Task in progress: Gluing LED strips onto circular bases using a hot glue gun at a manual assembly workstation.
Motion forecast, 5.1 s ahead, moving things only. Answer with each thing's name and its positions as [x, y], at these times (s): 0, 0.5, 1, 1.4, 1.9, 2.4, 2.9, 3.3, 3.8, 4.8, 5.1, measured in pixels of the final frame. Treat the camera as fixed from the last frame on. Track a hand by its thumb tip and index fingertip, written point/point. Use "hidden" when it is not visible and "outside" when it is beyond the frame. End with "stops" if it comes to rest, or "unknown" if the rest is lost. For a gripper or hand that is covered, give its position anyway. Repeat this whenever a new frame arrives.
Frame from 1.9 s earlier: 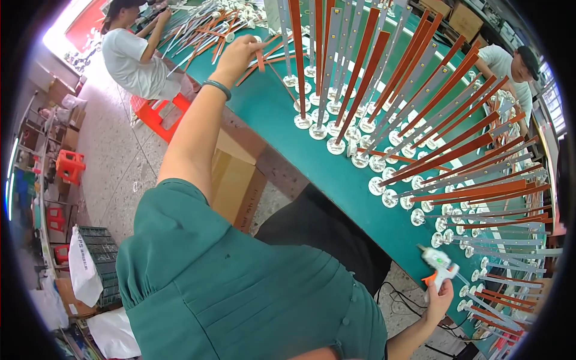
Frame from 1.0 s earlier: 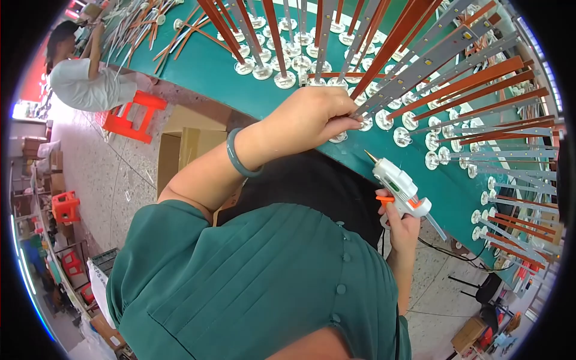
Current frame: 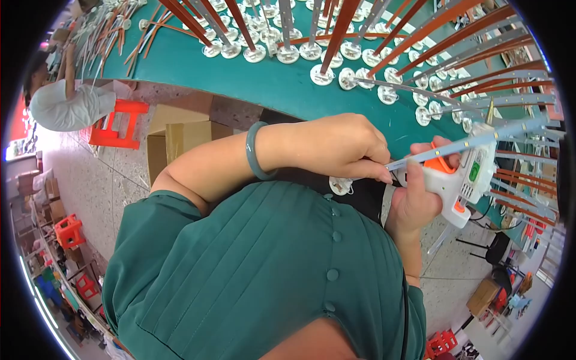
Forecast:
white hot glue gun: [466, 178] [476, 183] [482, 173] [502, 237] [504, 243] [500, 221] [497, 192] [490, 182] [488, 181] [479, 177] [476, 180]
LED strip with round base: [450, 148] [458, 150] [466, 144] [470, 211] [480, 220] [479, 198] [479, 163] [474, 149] [472, 142] [469, 136] [413, 77]
LED strip with round base: [405, 88] [405, 88] [378, 140] [382, 137] [391, 30] [373, 41] stops
left hand: [381, 183]/[374, 172] [356, 182]/[365, 159] [363, 140]/[374, 134] [357, 127]/[363, 122] [352, 77]/[348, 69] [353, 78]/[356, 49] [381, 178]/[392, 161] [374, 170]/[384, 162] [373, 178]/[386, 175] [389, 180]/[399, 163] [383, 143]/[380, 134]
right hand: [408, 162]/[444, 148] [427, 153]/[458, 148] [443, 144]/[468, 144] [473, 206]/[503, 211] [484, 216]/[504, 222] [475, 195]/[496, 197] [462, 162]/[488, 162] [450, 154]/[477, 151] [447, 152]/[474, 151] [439, 147]/[467, 146] [460, 172]/[454, 152]

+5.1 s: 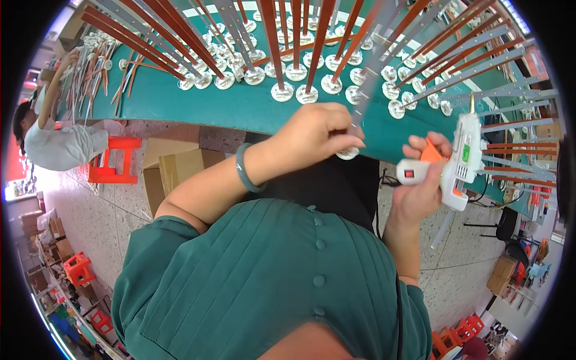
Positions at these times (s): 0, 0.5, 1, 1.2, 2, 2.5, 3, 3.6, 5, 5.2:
white hot glue gun: [459, 160] [377, 162] [368, 153] [367, 153] [378, 161] [381, 158] [373, 153] [375, 153] [423, 148] [423, 148]
LED strip with round base: [373, 72] [397, 78] [394, 76] [395, 80] [286, 158] [390, 60] [391, 67] [392, 68] hidden [514, 216]
left hand: [356, 144]/[351, 136] [336, 117]/[337, 113] [335, 117]/[337, 114] [334, 119]/[337, 115] [333, 124]/[340, 121] [337, 117]/[345, 109] [333, 118]/[341, 112] [335, 120]/[341, 114] [379, 179]/[407, 154] [345, 156]/[365, 142]
right hand: [440, 156]/[431, 137] [366, 174]/[366, 165] [357, 163]/[361, 161] [356, 163]/[359, 158] [368, 175]/[366, 158] [372, 169]/[373, 153] [362, 163]/[364, 152] [365, 163]/[366, 150] [425, 176]/[429, 171] [486, 190]/[485, 190]

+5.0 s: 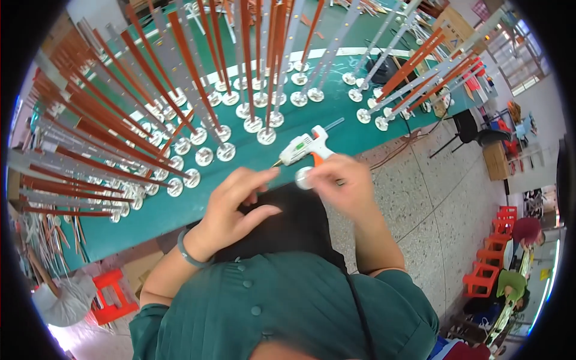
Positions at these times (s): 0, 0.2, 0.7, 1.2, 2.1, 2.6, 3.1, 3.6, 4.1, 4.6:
LED strip with round base: hidden [448, 129] [444, 99] [441, 101] [433, 105] stops
LED strip with round base: hidden hidden hidden hidden hidden [34, 236] [78, 244] [355, 137] [324, 166] [325, 171]
left hand: [273, 212]/[276, 179] [244, 207]/[249, 187] [236, 203]/[241, 192] [239, 201]/[242, 190] [82, 218]/[77, 209] [37, 233]/[39, 232] [122, 258]/[123, 249] [247, 204]/[255, 177] [248, 217]/[252, 182] [245, 219]/[237, 188]
right hand: [318, 177]/[318, 170] [405, 130]/[405, 130] [409, 115]/[411, 119] [425, 124]/[434, 119] [343, 328]/[347, 309] [362, 279]/[359, 266] [207, 267]/[195, 229] [265, 190]/[258, 184] [276, 178]/[269, 172] [269, 187]/[268, 180]

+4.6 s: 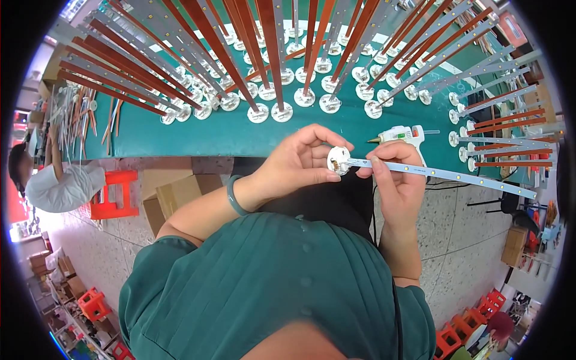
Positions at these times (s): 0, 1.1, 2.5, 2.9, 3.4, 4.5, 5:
white hot glue gun: [405, 139] [405, 139] [421, 157] [378, 165] [362, 155] stops
LED strip with round base: [434, 173] [429, 161] [382, 100] [383, 95] [379, 74] [349, 60] [355, 60]
left hand: [334, 179]/[340, 144] [336, 175]/[338, 144] [330, 133]/[329, 123] [326, 129]/[325, 123] [326, 129]/[324, 122] [315, 128]/[323, 118] [315, 128]/[323, 121]
right hand: [376, 160]/[378, 153] [360, 153]/[359, 157] [415, 174]/[414, 159] [373, 178]/[375, 166] [354, 168]/[361, 163] [355, 167]/[359, 161] [353, 165]/[357, 156]

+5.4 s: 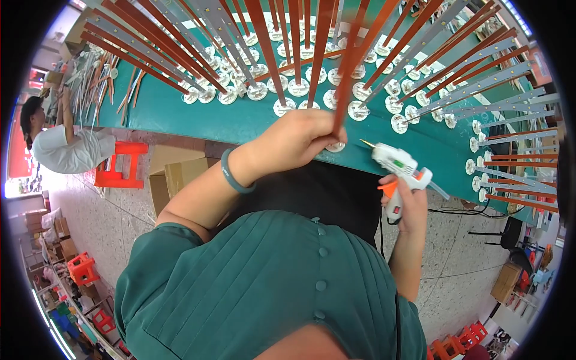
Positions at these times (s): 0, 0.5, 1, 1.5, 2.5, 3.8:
white hot glue gun: [400, 171] [414, 154] stops
LED strip with round base: [346, 76] [220, 193] [228, 141] [250, 88] [152, 42] [126, 72]
left hand: [335, 141]/[342, 140] [300, 184]/[311, 184] [320, 180]/[325, 179] [336, 178]/[344, 141] [165, 81]/[160, 67] [88, 158]/[100, 149]
right hand: [400, 176]/[394, 168] [428, 164]/[436, 165] [356, 198]/[359, 159] [346, 192]/[365, 155] unknown

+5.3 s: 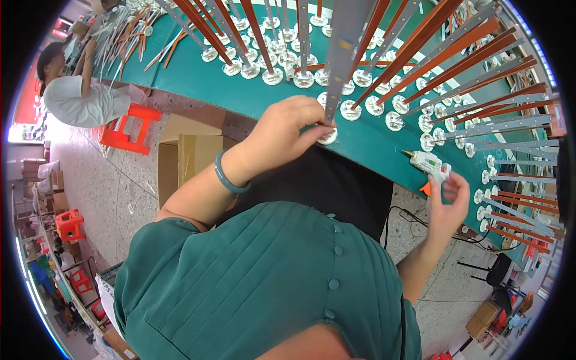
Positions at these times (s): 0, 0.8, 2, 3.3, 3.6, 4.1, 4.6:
white hot glue gun: [433, 169] [378, 155] [365, 149] [367, 141] [369, 140] [389, 149] [397, 151]
LED strip with round base: [342, 56] [344, 54] [343, 50] [341, 40] [349, 43] [145, 51] [197, 17]
left hand: [327, 131]/[328, 127] [322, 123]/[318, 118] [318, 120]/[320, 117] [314, 114]/[324, 107] [311, 113]/[321, 106] [192, 69]/[193, 65] [200, 67]/[198, 53]
right hand: [428, 180]/[448, 172] [371, 182]/[376, 159] [359, 170]/[364, 161] [360, 162]/[367, 152] [361, 162]/[367, 151] [377, 174]/[383, 154] [383, 176]/[391, 154]

